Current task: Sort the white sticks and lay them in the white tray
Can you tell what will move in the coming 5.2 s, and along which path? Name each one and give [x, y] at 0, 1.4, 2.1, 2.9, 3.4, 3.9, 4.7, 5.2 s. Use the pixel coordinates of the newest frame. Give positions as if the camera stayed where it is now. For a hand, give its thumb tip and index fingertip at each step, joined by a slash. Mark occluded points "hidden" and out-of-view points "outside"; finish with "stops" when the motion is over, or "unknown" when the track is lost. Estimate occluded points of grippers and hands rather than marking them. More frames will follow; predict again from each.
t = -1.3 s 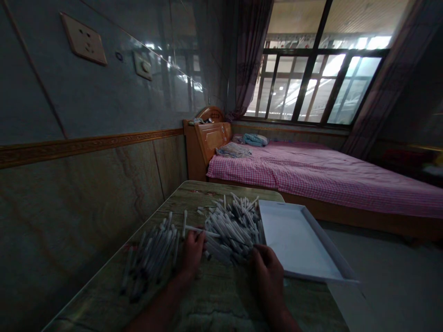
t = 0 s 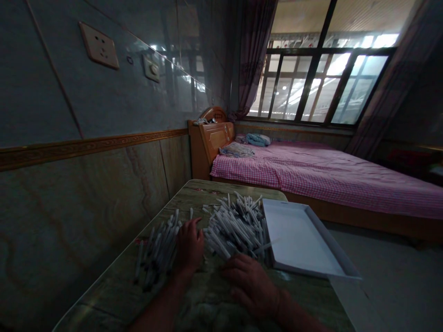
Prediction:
white stick: hidden hidden hidden [210, 222] [208, 228] [220, 238] [222, 242] [223, 241]
left hand: [198, 229]/[200, 220] [196, 234]/[198, 231] [200, 228]/[202, 221] [215, 234]/[215, 226] [221, 237]/[218, 234] [234, 248]/[230, 244] [227, 239]/[225, 241] [230, 241]/[226, 241]
right hand: [229, 298]/[218, 281] [269, 251]/[261, 260] [336, 205]/[320, 203] outside/[304, 328] [236, 250]/[232, 250] [243, 253]/[239, 264] [240, 253]/[238, 258] [241, 251]/[239, 257]

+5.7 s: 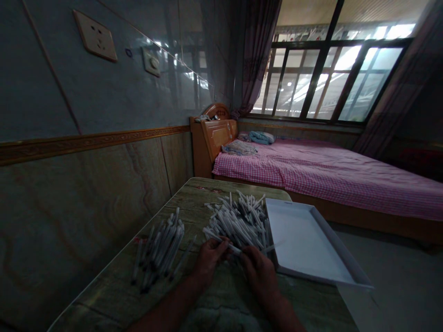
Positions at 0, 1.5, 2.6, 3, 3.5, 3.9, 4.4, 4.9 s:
white stick: [224, 242] [224, 242] [225, 243] [224, 244] [223, 246] [222, 248] [221, 238] [220, 228]
left hand: [230, 242]/[227, 241] [231, 241]/[227, 241] [218, 231]/[223, 228] [212, 228]/[214, 233] [214, 228]/[216, 231] [209, 225]/[210, 231] [214, 226]/[214, 218] [222, 232]/[222, 226]
right hand: [243, 252]/[241, 257] [245, 250]/[242, 261] [241, 256]/[236, 263] [240, 257]/[238, 265] [236, 257]/[234, 273] [237, 263]/[236, 271] [247, 255]/[241, 247] [244, 260]/[235, 251]

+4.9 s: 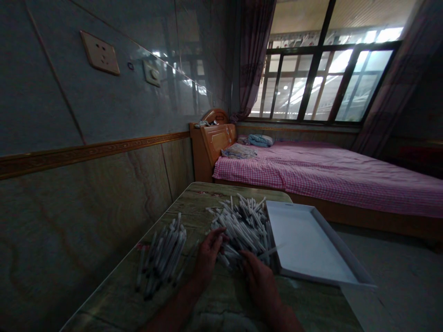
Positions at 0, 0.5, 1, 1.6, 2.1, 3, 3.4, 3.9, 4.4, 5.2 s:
white stick: [221, 231] [202, 228] hidden hidden hidden hidden hidden hidden hidden hidden
left hand: [224, 236]/[224, 230] [194, 227]/[195, 225] [224, 246]/[231, 236] [194, 247]/[201, 239] [210, 232]/[206, 226] [223, 239]/[222, 243] [224, 239]/[222, 244] [224, 239]/[223, 243] [224, 240]/[222, 242] [223, 240]/[221, 240]
right hand: [246, 263]/[237, 255] [257, 258]/[250, 248] [257, 260]/[247, 249] [241, 268]/[234, 263] [240, 268]/[232, 263] [241, 263]/[240, 272] [245, 257]/[242, 265] [247, 256]/[243, 260] [250, 255]/[245, 262] [250, 254]/[246, 261]

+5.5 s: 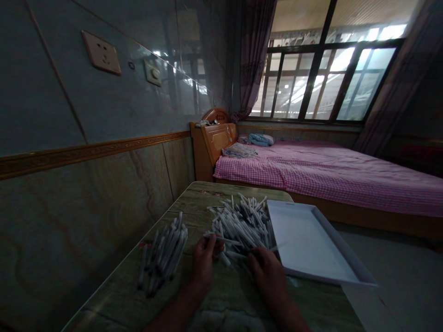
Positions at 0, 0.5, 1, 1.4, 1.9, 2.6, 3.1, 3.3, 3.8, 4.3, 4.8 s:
white stick: [227, 241] [228, 244] [197, 232] hidden hidden hidden hidden hidden hidden hidden hidden
left hand: [217, 234]/[215, 239] [221, 236]/[219, 239] [189, 225]/[191, 230] [215, 229]/[213, 225] [186, 244]/[188, 235] [206, 237]/[207, 232] [223, 237]/[220, 237] [226, 241]/[223, 239] [223, 241]/[220, 241] stops
right hand: [253, 255]/[250, 255] [251, 254]/[247, 251] [255, 258]/[253, 265] [253, 256]/[255, 263] [236, 283]/[232, 285] [235, 280]/[232, 281] [244, 260]/[242, 272] [243, 261]/[242, 275] [247, 256]/[245, 267] stops

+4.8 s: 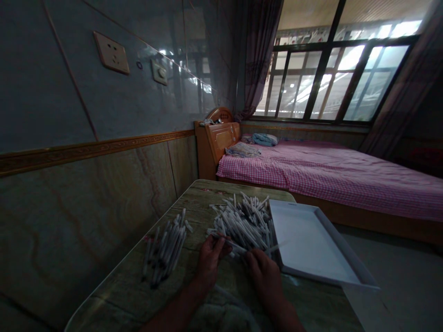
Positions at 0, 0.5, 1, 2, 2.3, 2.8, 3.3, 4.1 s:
left hand: [226, 238]/[222, 238] [218, 233]/[215, 236] [223, 235]/[220, 236] [210, 234]/[213, 227] [230, 253]/[223, 232] [241, 270]/[235, 233] [240, 254]/[235, 221] [237, 249]/[233, 225]
right hand: [249, 253]/[246, 261] [250, 253]/[248, 253] [247, 253]/[244, 255] [220, 304]/[224, 298] [241, 261]/[237, 258] [246, 259]/[241, 244] [250, 254]/[247, 242] [244, 264]/[236, 258]

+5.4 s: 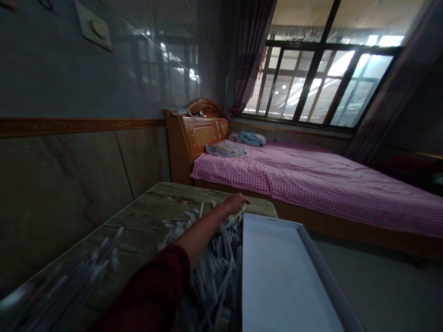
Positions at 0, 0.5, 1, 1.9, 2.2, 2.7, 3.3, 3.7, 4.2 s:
large pile of white sticks: [211, 258] [211, 258] [212, 252] [207, 260] [202, 261] stops

